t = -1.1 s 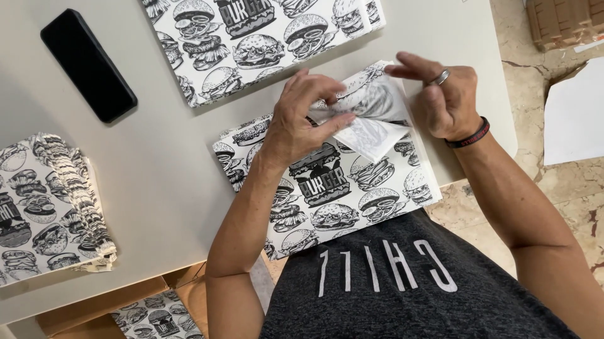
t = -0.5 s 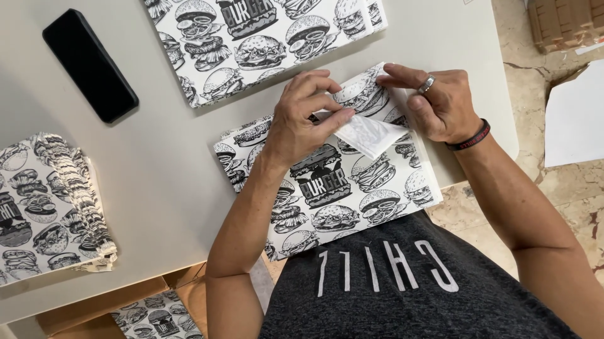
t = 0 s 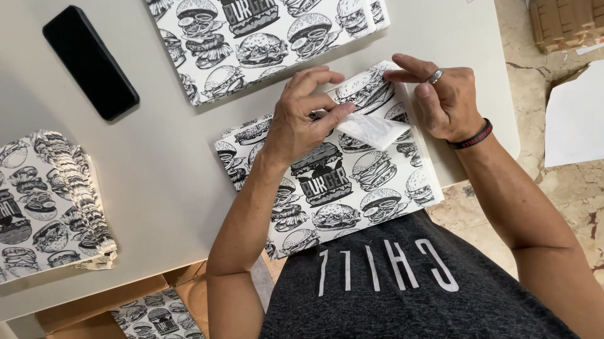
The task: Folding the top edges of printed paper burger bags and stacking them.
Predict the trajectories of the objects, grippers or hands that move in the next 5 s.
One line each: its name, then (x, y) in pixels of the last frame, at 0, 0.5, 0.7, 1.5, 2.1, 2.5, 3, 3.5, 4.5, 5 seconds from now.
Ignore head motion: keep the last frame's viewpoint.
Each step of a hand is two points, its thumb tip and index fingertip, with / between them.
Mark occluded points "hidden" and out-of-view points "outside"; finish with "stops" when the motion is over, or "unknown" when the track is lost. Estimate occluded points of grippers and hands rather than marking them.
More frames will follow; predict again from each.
stack of burger-print paper bags: (329, 167) (331, 167) (331, 167) (330, 167) (330, 167) (330, 168) (333, 168) (288, 231) (322, 167) (321, 168)
left hand: (351, 111)/(339, 116) (353, 113)/(342, 85) (348, 111)/(336, 120) (351, 115)/(342, 109) (350, 118)/(343, 113) (351, 113)/(333, 119) (353, 109)/(336, 116) (256, 187)/(242, 179) (349, 121)/(337, 100) (347, 112)/(332, 117)
right hand: (422, 85)/(396, 57) (433, 85)/(408, 52) (423, 85)/(397, 55) (429, 88)/(404, 54) (430, 90)/(404, 55) (415, 94)/(390, 62) (416, 101)/(385, 73) (283, 146)/(253, 126) (433, 82)/(404, 52) (410, 96)/(377, 65)

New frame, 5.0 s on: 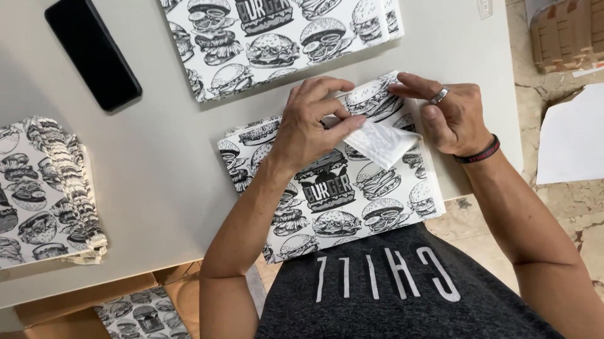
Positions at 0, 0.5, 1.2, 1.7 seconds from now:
left hand: (362, 119)/(345, 124) (366, 128)/(355, 98) (361, 124)/(347, 122) (361, 120)/(344, 122)
right hand: (428, 109)/(395, 76) (445, 105)/(416, 69) (443, 109)/(418, 69) (435, 103)/(407, 71)

